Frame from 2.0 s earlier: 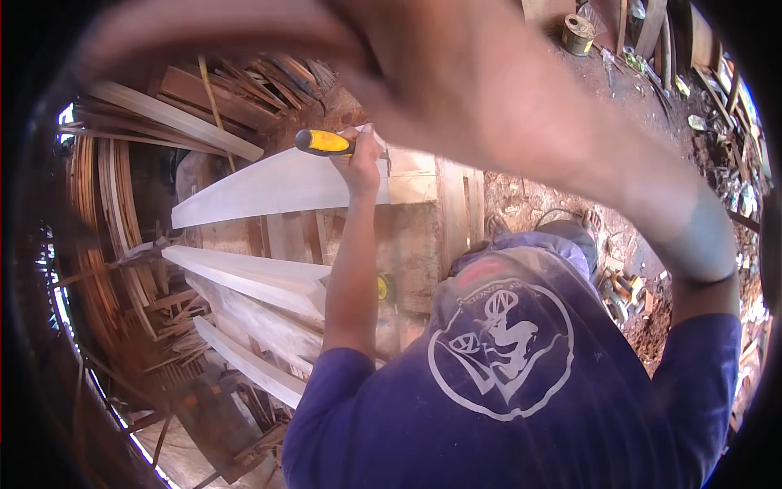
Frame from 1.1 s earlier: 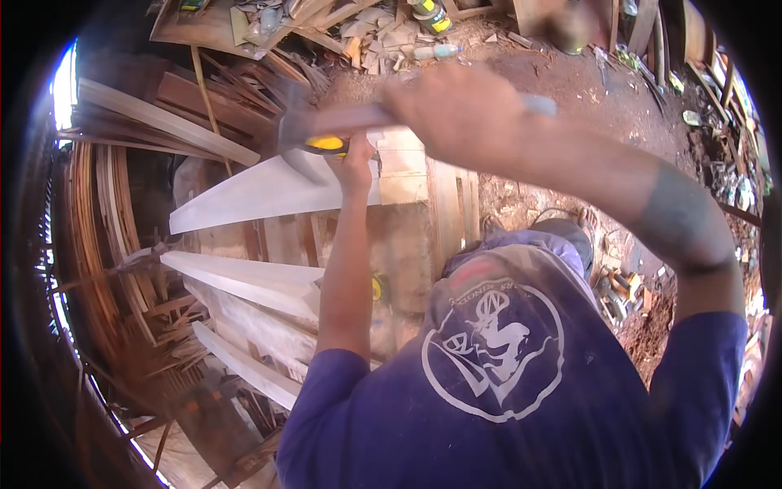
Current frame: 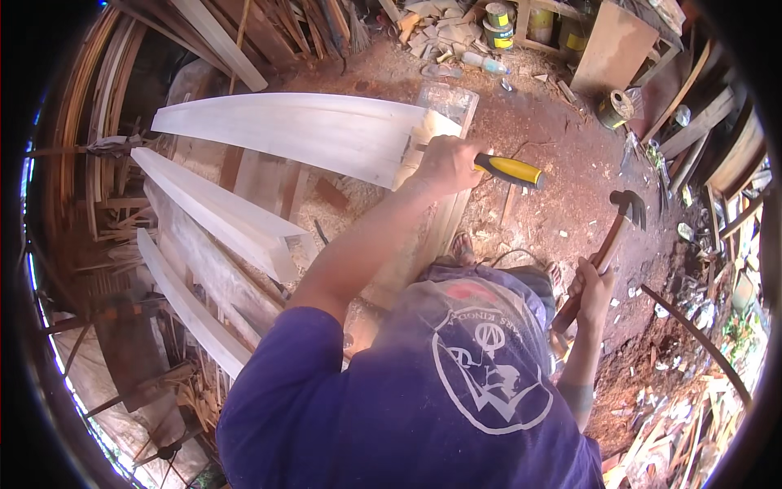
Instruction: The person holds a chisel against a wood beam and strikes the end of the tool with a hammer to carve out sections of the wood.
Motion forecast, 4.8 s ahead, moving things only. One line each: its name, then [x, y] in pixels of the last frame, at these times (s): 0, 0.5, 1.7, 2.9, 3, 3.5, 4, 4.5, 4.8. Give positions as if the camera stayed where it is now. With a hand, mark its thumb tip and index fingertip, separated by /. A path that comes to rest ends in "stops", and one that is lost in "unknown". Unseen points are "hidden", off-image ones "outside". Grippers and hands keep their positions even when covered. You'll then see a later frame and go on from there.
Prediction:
yellow and black handled chisel: [492, 164] [496, 158] [375, 97] [484, 176] [487, 175] [341, 76] [484, 182] stops
claw hammer with wooden handle: [606, 251] [644, 279] [597, 257] [610, 264] [625, 284] [599, 253] [596, 254] [635, 292] [636, 295]
left hand: [477, 165]/[485, 153] [479, 162]/[486, 148] [408, 100]/[409, 115] [470, 173]/[474, 164] [474, 170]/[478, 161] [375, 65]/[365, 93] [473, 179]/[476, 170] stops
right hand: [583, 258]/[587, 268] [621, 260]/[620, 266] [575, 264]/[575, 273] [581, 261]/[582, 266] [593, 266]/[597, 266] [572, 261]/[574, 263] [567, 258]/[572, 264] [614, 270]/[618, 278] [612, 273]/[612, 279]

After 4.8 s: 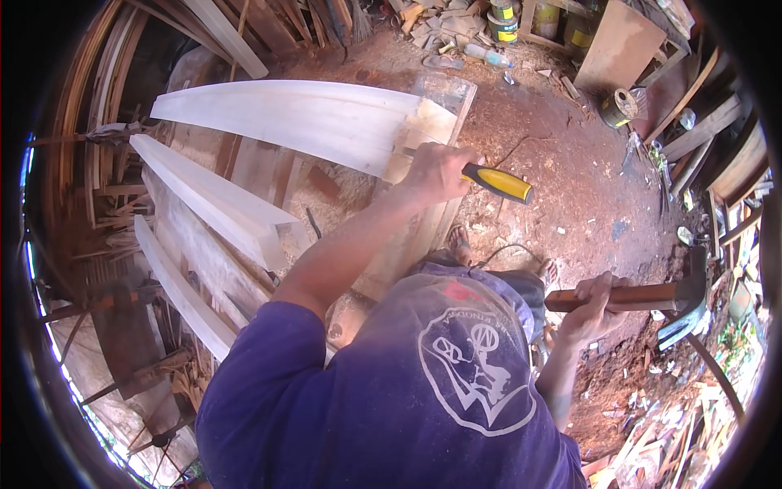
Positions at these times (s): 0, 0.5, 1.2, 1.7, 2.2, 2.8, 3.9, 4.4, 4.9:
yellow and black handled chisel: [480, 175] [477, 166] [479, 172] [456, 165] [344, 85] [343, 97] [371, 94] [374, 93] [383, 92]
claw hammer with wooden handle: [633, 298] [538, 233] [595, 288] [601, 253] [609, 245] [616, 237] outside outside [440, 90]
left hand: [469, 173]/[475, 163] [471, 164]/[474, 157] [465, 169]/[472, 157] [456, 169]/[450, 164] [376, 75]/[367, 100] [379, 87]/[375, 106] [404, 89]/[395, 107] [407, 91]/[397, 106] [413, 92]/[396, 109]
right hand: [609, 274]/[609, 280] [525, 259]/[528, 254] [554, 271]/[553, 276] [575, 270]/[579, 269] [580, 257]/[585, 259] [592, 246]/[597, 253] [472, 55]/outside [451, 10]/outside [495, 119]/[494, 93]

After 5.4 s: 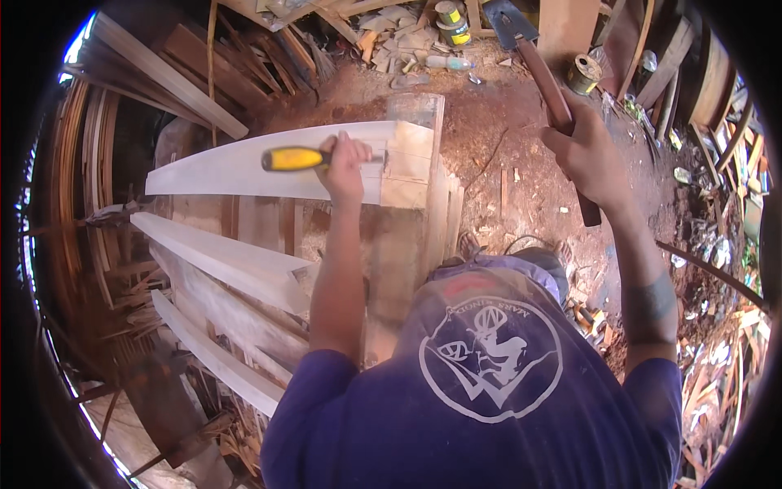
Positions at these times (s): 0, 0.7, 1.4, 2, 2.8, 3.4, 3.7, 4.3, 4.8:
yellow and black handled chisel: [315, 158] [348, 134] [352, 135] [331, 144] [355, 141] [352, 221] [332, 138] [353, 138] [357, 141]
claw hammer with wooden handle: [552, 100] [476, 8] [396, 104] [492, 91] outside [560, 114] [585, 118] [495, 81] [405, 127]
left hand: [340, 135]/[345, 156] [376, 125]/[370, 149] [381, 128]/[375, 146] [360, 127]/[355, 152] [383, 132]/[373, 154] [378, 172]/[381, 181] [362, 125]/[355, 149] [378, 130]/[369, 155] [384, 131]/[374, 153]
right hand: [552, 131]/[556, 119] [473, 35]/[467, 2] [461, 125]/[447, 100] [517, 130]/[515, 113] [454, 85]/[441, 61] [568, 143]/[567, 125] [582, 149]/[590, 138] [517, 114]/[514, 88] [451, 114]/[444, 91]

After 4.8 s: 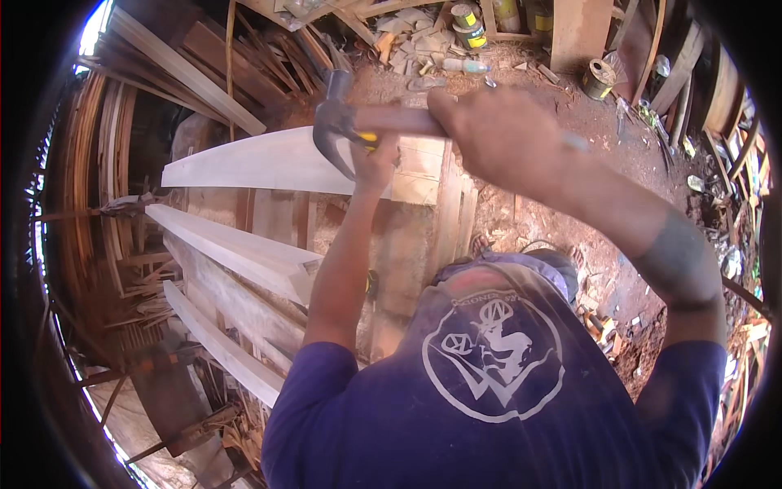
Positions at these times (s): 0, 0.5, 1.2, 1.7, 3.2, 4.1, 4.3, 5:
yellow and black handled chisel: [368, 138] [366, 142] [335, 138] [345, 151] [356, 150] [356, 168] [359, 216] [475, 155]
claw hammer with wooden handle: [409, 121] [408, 118] [542, 95] [516, 91] outside [464, 96] [567, 138] [605, 218]
left hand: [394, 129]/[385, 150] [394, 134]/[385, 155] [359, 121]/[353, 145] [374, 136]/[362, 160] [384, 138]/[374, 159] [385, 151]/[378, 170] [381, 167]/[378, 191] [473, 154]/[474, 146]
right hand: [454, 108]/[447, 86] [461, 129]/[446, 108] [545, 125]/[552, 117] [526, 125]/[532, 112] [433, 41]/[403, 20] [511, 138]/[502, 114] [560, 164]/[565, 157] [585, 231]/[591, 240]

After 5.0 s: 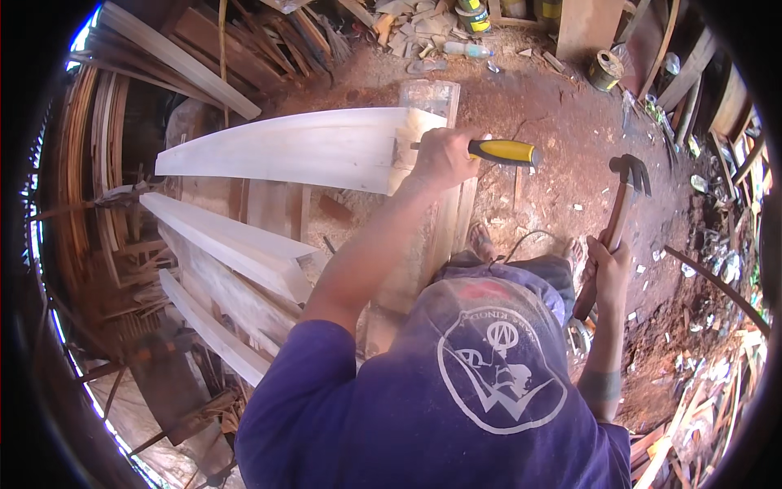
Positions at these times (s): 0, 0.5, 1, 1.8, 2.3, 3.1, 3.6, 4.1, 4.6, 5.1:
yellow and black handled chisel: [480, 149] [475, 146] [472, 147] [453, 147] [467, 163] [472, 153] [473, 156] [464, 155] [482, 173] [475, 166]
claw hammer with wooden handle: [613, 226] [632, 242] [645, 230] [551, 213] [592, 218] [682, 272] [665, 263] [593, 221] [596, 221] [647, 239]
left hand: [478, 149]/[480, 139] [472, 153]/[473, 135] [465, 151]/[471, 136] [439, 136]/[440, 130] [458, 157]/[465, 152] [465, 153]/[473, 141] [468, 159]/[469, 144] [448, 145]/[450, 141] [475, 173]/[477, 160] [470, 171]/[473, 156]
right hand: [592, 237]/[597, 247] [617, 237]/[616, 243] [614, 226]/[615, 229] [541, 231]/[543, 230] [574, 226]/[578, 228] [658, 246]/[661, 246] [623, 236]/[624, 240] [576, 235]/[579, 235] [573, 233]/[578, 237] [623, 235]/[626, 231]

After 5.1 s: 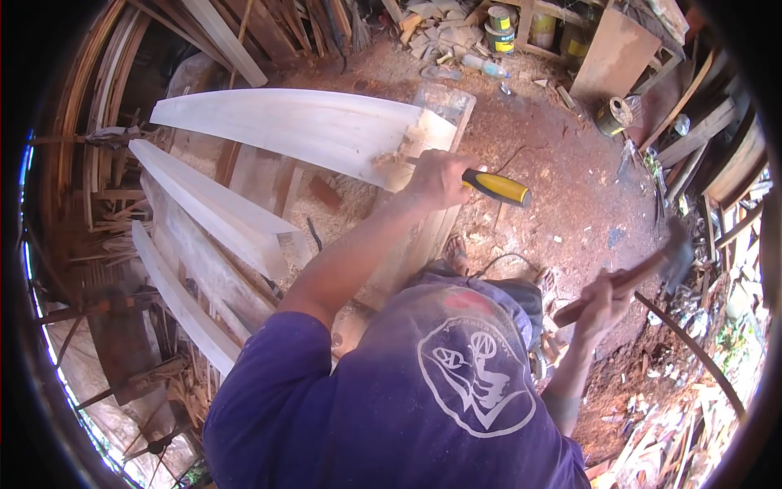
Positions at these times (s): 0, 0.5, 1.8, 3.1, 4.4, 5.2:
yellow and black handled chisel: [477, 180] [471, 176] [482, 188] [474, 178] [407, 155] [374, 123]
claw hammer with wooden handle: [626, 281] [608, 267] [583, 260] [527, 241] [591, 256] [586, 227]
left hand: [470, 183]/[477, 170] [471, 176]/[469, 165] [474, 191]/[479, 177] [466, 179]/[466, 171] [407, 154]/[408, 157] [406, 122]/[389, 144]
right hand: [604, 273]/[607, 270] [578, 264]/[577, 267] [558, 268]/[562, 274] [521, 263]/[521, 257] [569, 264]/[574, 268] [564, 237]/[569, 240]

